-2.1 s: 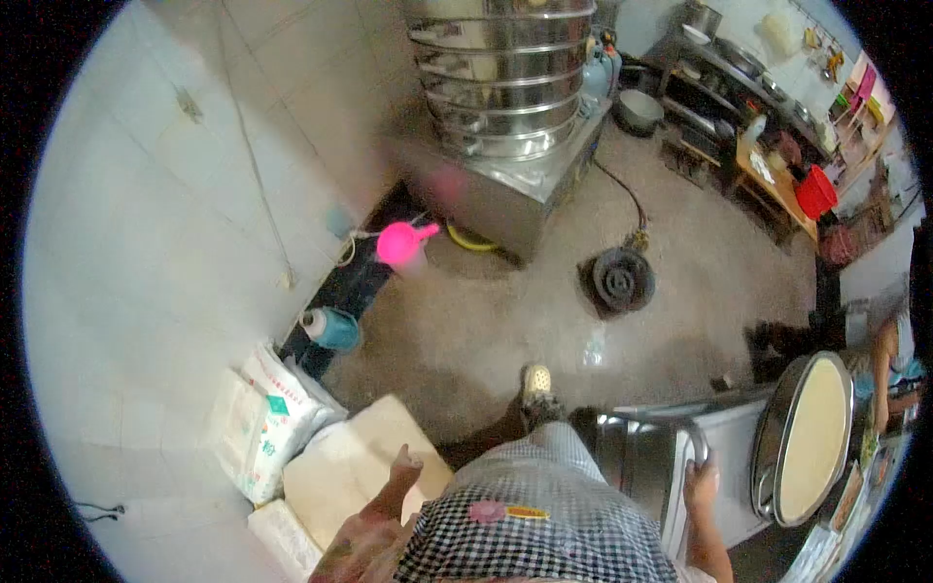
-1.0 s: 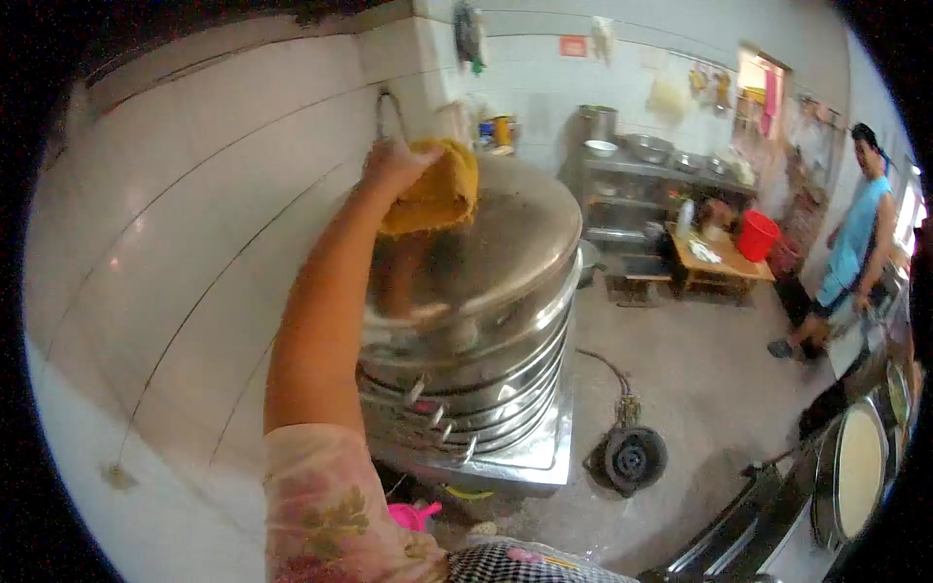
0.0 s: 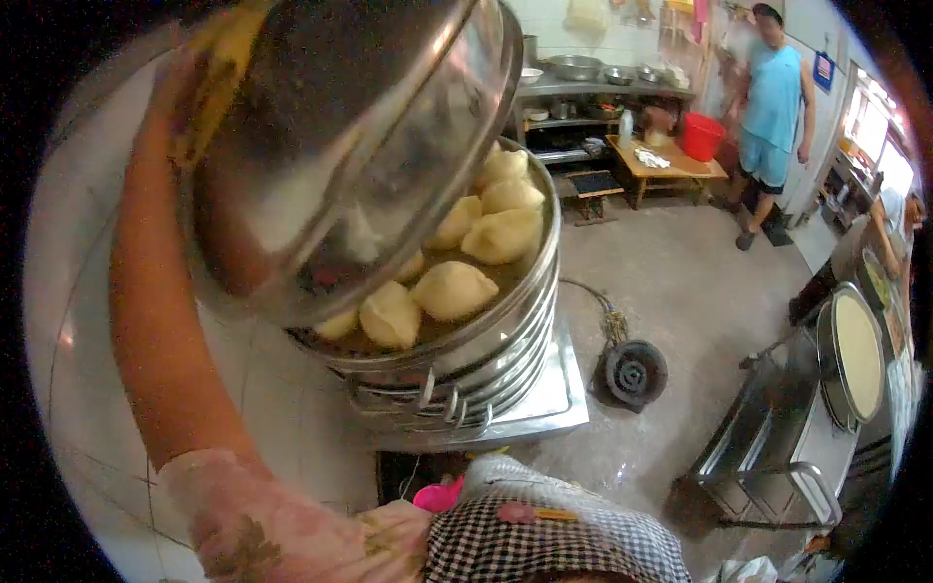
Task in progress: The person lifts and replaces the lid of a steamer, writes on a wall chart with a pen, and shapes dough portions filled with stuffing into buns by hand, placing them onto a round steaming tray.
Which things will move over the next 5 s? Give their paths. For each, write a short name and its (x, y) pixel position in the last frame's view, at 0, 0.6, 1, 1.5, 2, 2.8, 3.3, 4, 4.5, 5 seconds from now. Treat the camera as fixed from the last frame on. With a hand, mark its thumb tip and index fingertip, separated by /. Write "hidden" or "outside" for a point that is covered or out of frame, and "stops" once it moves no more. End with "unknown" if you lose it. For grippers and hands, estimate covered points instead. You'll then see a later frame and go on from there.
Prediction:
domed steel steamer lid: (350, 146) (229, 142) (249, 145) (297, 169) (379, 198) (428, 222) (424, 203) hidden hidden hidden
yellow cloth: (219, 73) (93, 123) (121, 116) (171, 115) (285, 124) (358, 151) (356, 154) hidden hidden hidden
steel trolley cart: (780, 445) (780, 445) (780, 445) (780, 445) (780, 445) (780, 445) (780, 445) (780, 445) (810, 441) (768, 428)
left hand: (234, 63)/(236, 71) (160, 94)/(166, 100) (176, 86)/(180, 93) (199, 76)/(202, 84) (280, 73)/(275, 80) (361, 106)/(344, 104) (346, 122)/(331, 109) (783, 481)/(805, 462) (811, 488)/(815, 479) (801, 475)/(804, 468)
right hand: (658, 537)/(664, 530) (652, 503)/(659, 495) (651, 507)/(658, 498) (652, 518)/(660, 508) (648, 537)/(656, 529) (628, 563)/(633, 555) outside outside outside outside

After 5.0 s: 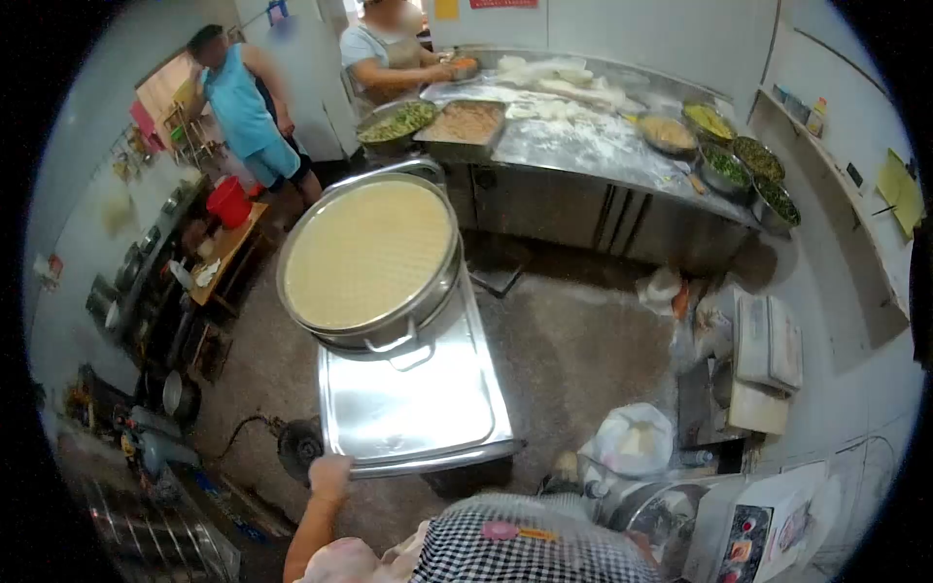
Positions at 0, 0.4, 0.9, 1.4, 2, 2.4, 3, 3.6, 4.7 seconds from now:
steel trolley cart: (408, 379) (381, 388) (386, 337) stops
round steaming tray with cream liner: (369, 257) (352, 261) (349, 252) stops
dough portion shaped into a bun: hidden hidden hidden (592, 112) (592, 112) (589, 108) (574, 126) hidden hidden
left hand: (347, 477)/(342, 468) (327, 461)/(316, 455) (505, 227)/(508, 216) (574, 159)/(567, 148) (595, 124)/(587, 114) (592, 114)/(597, 111) (577, 130)/(573, 121) (588, 143)/(577, 132) (586, 138)/(578, 128)
right hand: (622, 536)/(618, 540) (680, 430)/(679, 427) (650, 282)/(648, 279) (644, 174)/(642, 161) (640, 173)/(637, 161) (641, 174)/(637, 164) (641, 175)/(636, 162) (642, 176)/(637, 163) (639, 180)/(634, 169)

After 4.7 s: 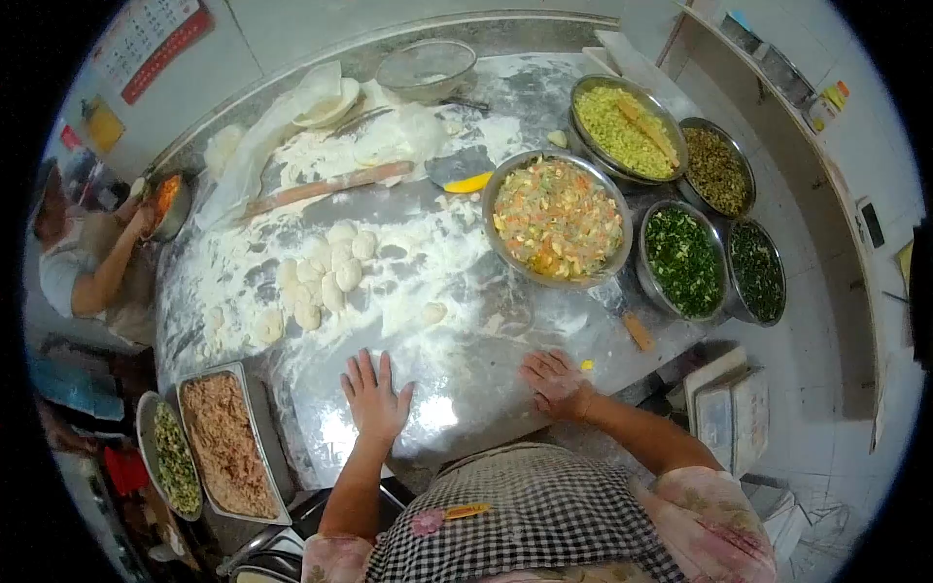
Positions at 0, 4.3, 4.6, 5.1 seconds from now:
left hand: (408, 386)/(381, 356) (529, 365)/(508, 354) (567, 368)/(548, 356) (372, 380)/(346, 377)

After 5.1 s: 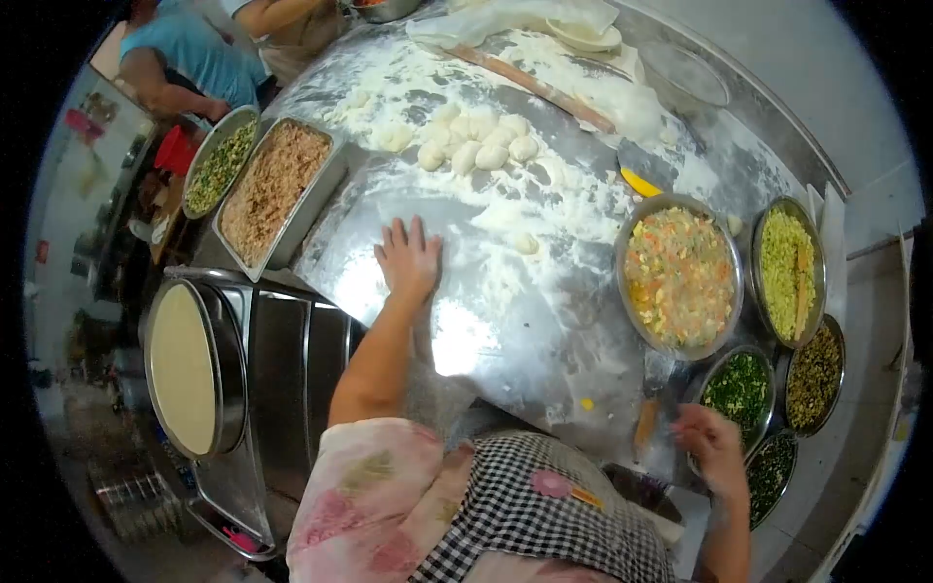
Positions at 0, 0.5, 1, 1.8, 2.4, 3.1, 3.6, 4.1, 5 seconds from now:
dough portion shaped into a bun: (439, 292) (447, 283) (624, 344) (798, 283) (792, 263) (796, 280) (800, 277) (794, 286) (826, 281)
flat wooden filling spatula: (799, 277) (799, 277) (799, 277) (790, 271) (805, 292) (790, 306) (794, 295) (797, 311) (841, 272)
left hand: (431, 244)/(414, 223) (450, 278)/(442, 282) (626, 349)/(634, 336) (785, 295)/(783, 282) (782, 277)/(780, 263) (778, 290)/(783, 265) (783, 286)/(789, 257) (775, 301)/(783, 266) (816, 303)/(816, 268)
right hand: (686, 433)/(681, 414) (540, 340)/(539, 330) (698, 332)/(700, 334) (795, 305)/(792, 305) (807, 312)/(804, 311) (791, 323)/(788, 306) (794, 318)/(791, 304) (796, 332)/(789, 321) (822, 296)/(816, 293)

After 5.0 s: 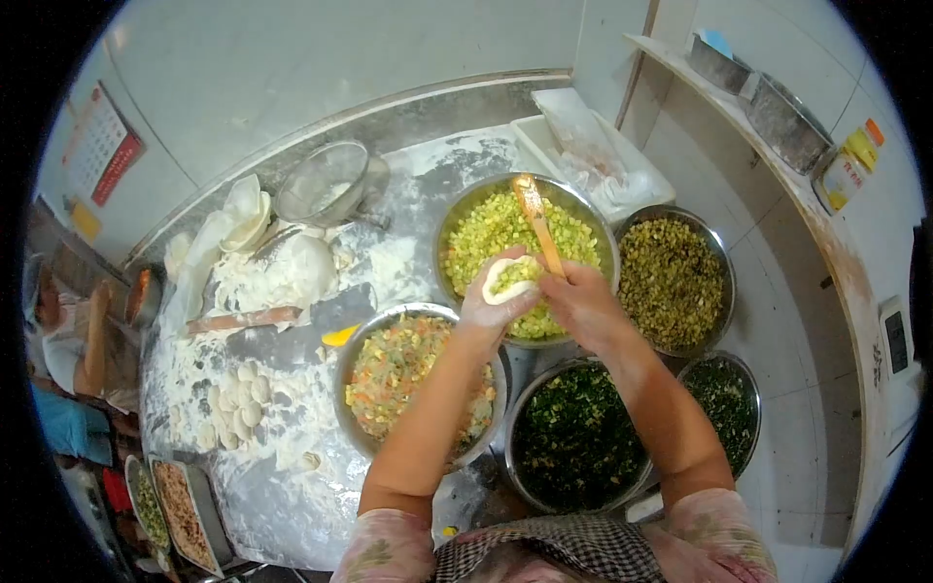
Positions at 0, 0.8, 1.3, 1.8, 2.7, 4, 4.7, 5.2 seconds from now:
dough portion shaped into a bun: (510, 280) (467, 270) (486, 266) (471, 278) (355, 466) (267, 506) (322, 538) (348, 535)
flat wooden filling spatula: (539, 226) (542, 262) (517, 267) (531, 251) (547, 274) stops
left hand: (536, 298)/(517, 249) (488, 289)/(478, 252) (507, 275)/(505, 244) (487, 284)/(483, 251) (407, 465)/(392, 417) (251, 498)/(258, 477) (286, 506)/(320, 497) (316, 494)/(355, 487)
right hand: (540, 280)/(534, 282) (567, 280)/(556, 285) (573, 299)/(544, 278) (539, 290)/(534, 250) (388, 486)/(364, 469) (294, 510)/(296, 497) (340, 538)/(330, 524) (363, 537)/(350, 523)

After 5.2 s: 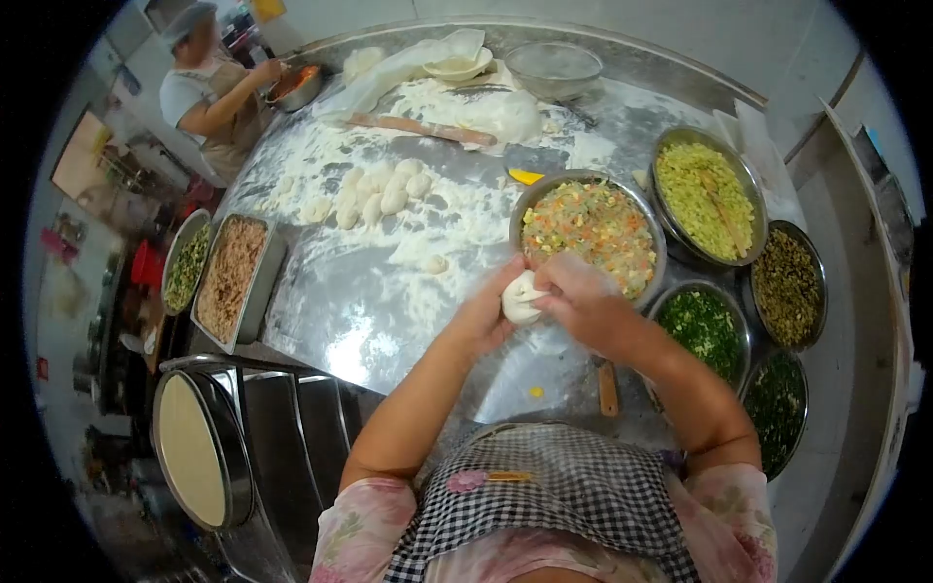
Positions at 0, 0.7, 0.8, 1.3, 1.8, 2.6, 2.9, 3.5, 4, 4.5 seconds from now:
dough portion shaped into a bun: (523, 297) (496, 349) (485, 367) (511, 412) (509, 405) (352, 414) (209, 443) stops
small oval dough portion: (372, 208) (372, 208) (372, 208) (372, 208) (372, 208) (372, 208) (372, 208) (372, 208) (372, 208) (343, 272)
left hand: (507, 247)/(544, 264) (487, 308)/(516, 325) (478, 333)/(503, 350) (512, 382)/(531, 392) (511, 376)/(530, 384) (344, 387)/(359, 384) (206, 464)/(217, 439) (248, 444)/(265, 438) (364, 260)/(360, 244) (342, 275)/(345, 265)
right hand: (544, 303)/(541, 281) (511, 337)/(512, 331) (528, 353)/(530, 347) (543, 387)/(544, 384) (540, 378)/(543, 375) (340, 414)/(322, 397) (212, 451)/(200, 439) (203, 430)/(186, 408) (466, 384)/(473, 359) (517, 362)/(512, 350)

